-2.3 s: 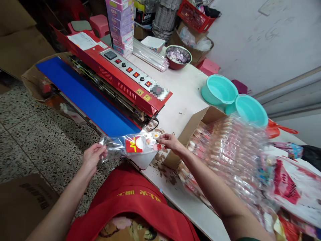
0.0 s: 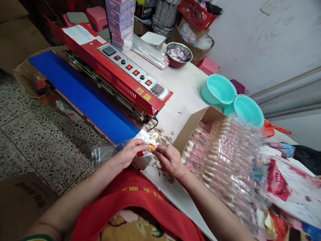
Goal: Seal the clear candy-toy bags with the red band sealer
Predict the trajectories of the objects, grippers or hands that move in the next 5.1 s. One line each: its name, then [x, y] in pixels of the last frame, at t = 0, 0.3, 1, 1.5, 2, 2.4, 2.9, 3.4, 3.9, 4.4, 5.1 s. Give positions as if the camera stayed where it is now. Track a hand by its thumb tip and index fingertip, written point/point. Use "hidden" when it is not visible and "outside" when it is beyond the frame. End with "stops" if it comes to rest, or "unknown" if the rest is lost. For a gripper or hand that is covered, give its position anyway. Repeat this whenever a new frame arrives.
clear candy-toy bag: [143, 143] [144, 142] [142, 143] [139, 147] [142, 144] [139, 145] [134, 153] [131, 152] [132, 141] hidden hidden
left hand: [151, 145]/[151, 150] [149, 146]/[150, 150] [146, 150]/[145, 155] [135, 141]/[136, 139] [142, 145]/[147, 138] [147, 140]/[147, 141] [153, 133]/[152, 134] [146, 129]/[142, 128] [141, 122]/[137, 119] unknown
right hand: [155, 153]/[151, 152] [154, 148]/[153, 149] [148, 150]/[149, 155] [153, 139]/[154, 141] [150, 141]/[158, 134] [149, 139]/[156, 133] [154, 135]/[147, 139] [149, 136]/[150, 137] [150, 123]/[155, 124] [166, 163]/[170, 161] [201, 217]/[202, 213]

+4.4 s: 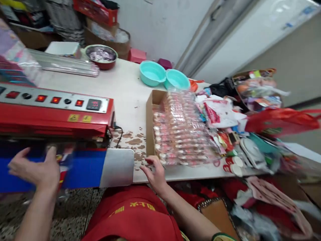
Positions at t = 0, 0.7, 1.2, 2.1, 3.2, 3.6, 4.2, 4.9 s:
clear candy-toy bag: hidden [165, 131] [163, 132] [146, 156] [111, 173] [92, 168] [21, 166] hidden
clear candy-toy bag: hidden hidden hidden [159, 128] [159, 128] [159, 128] [159, 125] [162, 136]
right hand: [142, 166]/[145, 161] [188, 180]/[188, 176] [192, 170]/[192, 166] [147, 144]/[148, 140] [118, 145]/[122, 143] [113, 133]/[118, 131] [161, 116]/[160, 115] [176, 119]/[176, 120]

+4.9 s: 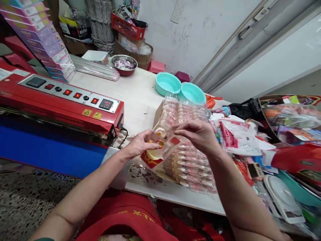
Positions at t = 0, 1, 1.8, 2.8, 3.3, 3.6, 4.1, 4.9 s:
clear candy-toy bag: [160, 145] [106, 168] [46, 148] [46, 148] hidden hidden hidden hidden
clear candy-toy bag: hidden [158, 126] [165, 125] [114, 156] [103, 162] [107, 162] stops
left hand: [160, 147]/[160, 135] [109, 137]/[107, 140] [90, 143]/[82, 140] [100, 159]/[97, 156] [80, 162]/[80, 165] [67, 169]/[64, 172] [72, 170]/[53, 163] [110, 176]/[110, 158]
right hand: [177, 131]/[178, 132] [119, 142]/[125, 139] [173, 121]/[172, 119] [144, 142]/[144, 151] [125, 157]/[130, 158] [128, 157]/[136, 157] [126, 153]/[132, 146] [126, 149]/[126, 150]

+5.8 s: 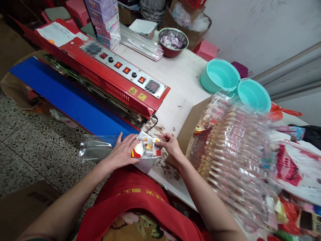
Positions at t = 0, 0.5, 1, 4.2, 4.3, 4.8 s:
clear candy-toy bag: [139, 149] [139, 148] [140, 148] [104, 110] stops
clear candy-toy bag: [205, 122] [205, 122] [205, 122] [209, 121] [211, 120] [205, 137]
right hand: [154, 142]/[160, 137] [154, 141]/[155, 135] [161, 146]/[160, 146] [223, 118]/[222, 115] [222, 120]/[222, 119] [262, 146]/[259, 148]

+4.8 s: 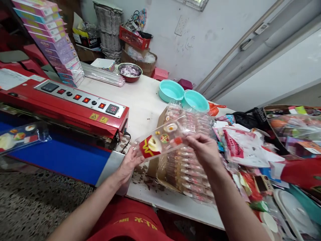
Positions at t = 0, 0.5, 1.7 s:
clear candy-toy bag: [159, 141] [111, 162] [110, 166]
left hand: [143, 155]/[138, 143] [93, 163]/[92, 162] [111, 179]/[111, 160]
right hand: [187, 137]/[189, 139] [133, 160]/[134, 162] [126, 161]/[125, 159]

